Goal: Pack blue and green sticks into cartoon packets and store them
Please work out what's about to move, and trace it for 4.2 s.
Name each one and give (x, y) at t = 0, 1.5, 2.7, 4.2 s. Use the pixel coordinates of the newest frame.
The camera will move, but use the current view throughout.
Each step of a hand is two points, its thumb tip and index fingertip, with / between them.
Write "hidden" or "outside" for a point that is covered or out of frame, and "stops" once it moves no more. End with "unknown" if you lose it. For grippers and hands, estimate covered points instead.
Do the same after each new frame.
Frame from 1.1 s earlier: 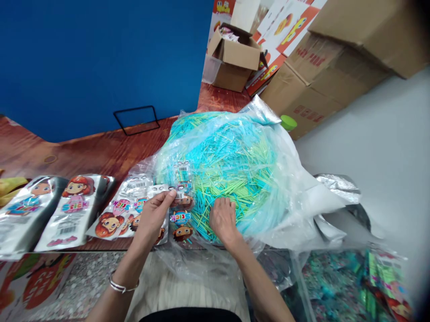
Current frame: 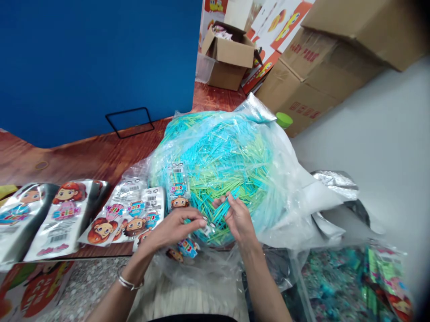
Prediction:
cartoon boy foil packet: (187, 245) (179, 234) (187, 220) (204, 233)
bunch of blue sticks: (221, 211) (224, 218) (230, 203) (236, 197)
left hand: (206, 224)/(206, 231) (196, 218)/(188, 229) (195, 196)/(193, 206) (226, 223)/(222, 216)
right hand: (229, 194)/(226, 198) (221, 219)/(216, 216) (227, 197)/(225, 196) (233, 189)/(230, 190)

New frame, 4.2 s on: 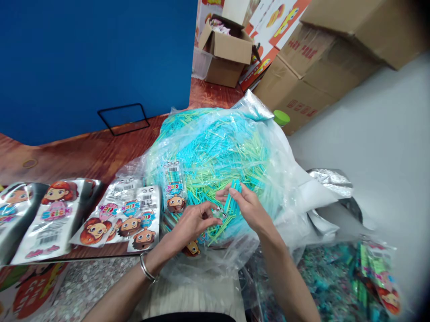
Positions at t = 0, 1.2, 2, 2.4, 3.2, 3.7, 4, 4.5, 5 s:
cartoon boy foil packet: (200, 233) (195, 226) (207, 223) (208, 224) (206, 225) (205, 224) (205, 217) (195, 218) (168, 187)
bunch of blue sticks: (232, 196) (227, 201) (219, 211) (217, 214) (215, 214) (212, 215) (210, 207) (198, 209) (169, 174)
left hand: (222, 222)/(218, 215) (216, 207)/(221, 213) (216, 207)/(213, 221) (218, 207)/(208, 221) (218, 203)/(223, 212) (217, 199)/(222, 211) (206, 191)/(219, 193) (200, 197)/(204, 192) (114, 198)/(104, 189)
right hand: (229, 187)/(226, 189) (223, 205)/(216, 194) (229, 208)/(221, 201) (226, 202)/(221, 204) (226, 203)/(219, 205) (221, 205)/(215, 205) (224, 204)/(222, 194) (196, 215)/(202, 221) (169, 180)/(174, 182)

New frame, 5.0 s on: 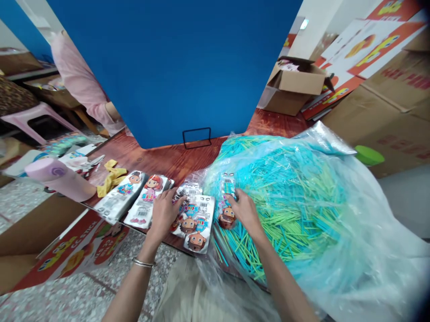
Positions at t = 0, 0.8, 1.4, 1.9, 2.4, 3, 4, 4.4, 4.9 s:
cartoon boy foil packet: (190, 214) (186, 207) (247, 257) (243, 261) (244, 263) (234, 249) (252, 266) (245, 237) (243, 234)
bunch of green sticks: hidden hidden hidden hidden hidden (291, 208) (276, 233) (269, 245) (283, 248)
left hand: (184, 196)/(178, 187) (185, 186)/(182, 190) (255, 232)/(254, 232) (258, 234)/(251, 242) (256, 238)/(250, 243) (240, 225)/(235, 233) (272, 255)/(275, 264) (254, 221)/(255, 226) (253, 217)/(248, 213)
right hand: (228, 194)/(231, 197) (263, 242)/(258, 230) (258, 246)/(252, 242) (295, 228)/(284, 218) (289, 219)/(279, 212) (291, 215)/(281, 208) unknown

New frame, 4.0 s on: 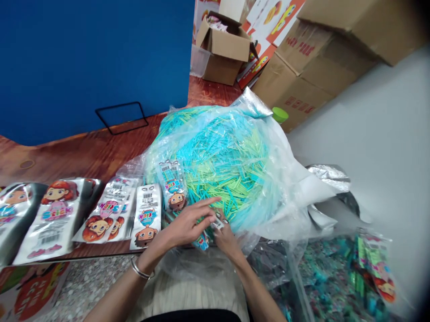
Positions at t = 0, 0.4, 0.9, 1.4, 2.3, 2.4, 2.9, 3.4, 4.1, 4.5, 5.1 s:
cartoon boy foil packet: (204, 236) (193, 214) (191, 212) (198, 214) (200, 215) (200, 215) (200, 220) (201, 227) (204, 225) stops
bunch of green sticks: (222, 199) (217, 212) (226, 210) (229, 209) (232, 208) (233, 208) (248, 197) (225, 196) (230, 204) (226, 207) (230, 213)
left hand: (215, 221)/(219, 227) (195, 198)/(199, 201) (194, 194)/(193, 191) (203, 195)/(202, 196) (212, 201)/(208, 196) (212, 202)/(209, 196) (214, 212)/(214, 204) (218, 214)/(216, 206) (213, 208)/(218, 205) (214, 209)/(218, 209) (216, 211)/(221, 212)

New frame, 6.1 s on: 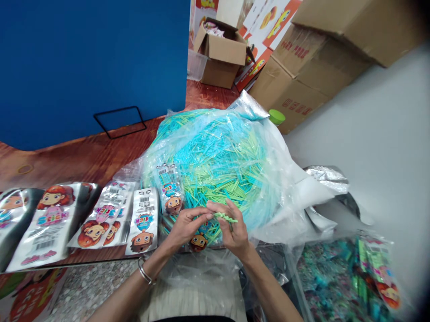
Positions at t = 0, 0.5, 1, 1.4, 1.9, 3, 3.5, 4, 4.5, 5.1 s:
cartoon boy foil packet: (204, 230) (202, 231) (200, 233) (198, 232) (201, 231) (193, 212) (166, 188) stops
bunch of green sticks: (225, 217) (223, 217) (220, 211) (210, 211) (209, 217) (199, 199) (167, 174) stops
left hand: (211, 216)/(217, 215) (210, 216)/(215, 216) (209, 214)/(213, 213) (208, 211)/(212, 207) (209, 206)/(214, 203) (203, 195)/(203, 198) (134, 204)/(133, 199) (150, 210)/(135, 204) (146, 200)/(134, 203) (131, 199)/(131, 193)
right hand: (220, 221)/(227, 201) (218, 221)/(224, 200) (218, 215)/(225, 193) (220, 218)/(212, 201) (222, 212)/(214, 208) (212, 193)/(212, 175) (171, 179)/(171, 172) (190, 183)/(191, 173) (234, 205)/(229, 199) (224, 226)/(214, 224)

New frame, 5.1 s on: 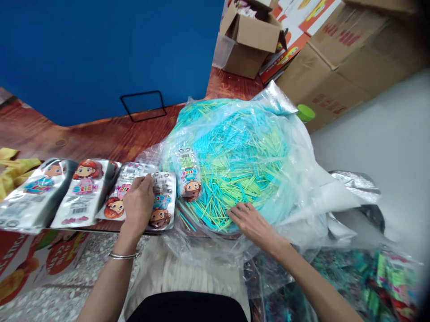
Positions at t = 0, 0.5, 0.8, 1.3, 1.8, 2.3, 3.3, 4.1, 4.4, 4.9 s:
cartoon boy foil packet: (161, 202) (141, 197) (160, 199) (176, 207) (180, 211) (185, 211) (208, 209) (230, 223) (237, 222) (225, 217)
bunch of mixed green and blue sticks: hidden hidden hidden hidden hidden hidden (248, 186) (242, 224) (241, 221) (238, 216)
left hand: (152, 181)/(151, 174) (129, 179)/(129, 172) (147, 180)/(147, 170) (174, 193)/(178, 186) (179, 196)/(182, 187) (187, 195)/(191, 187) (206, 185)/(208, 183) (248, 230)/(254, 234) (252, 231)/(258, 233) (232, 197)/(236, 198)
right hand: (236, 218)/(226, 215) (243, 212)/(232, 206) (237, 196)/(232, 198) (249, 213)/(243, 208) (260, 204)/(251, 198) (247, 194)/(243, 192) (249, 192)/(244, 188) (228, 220)/(219, 210) unknown

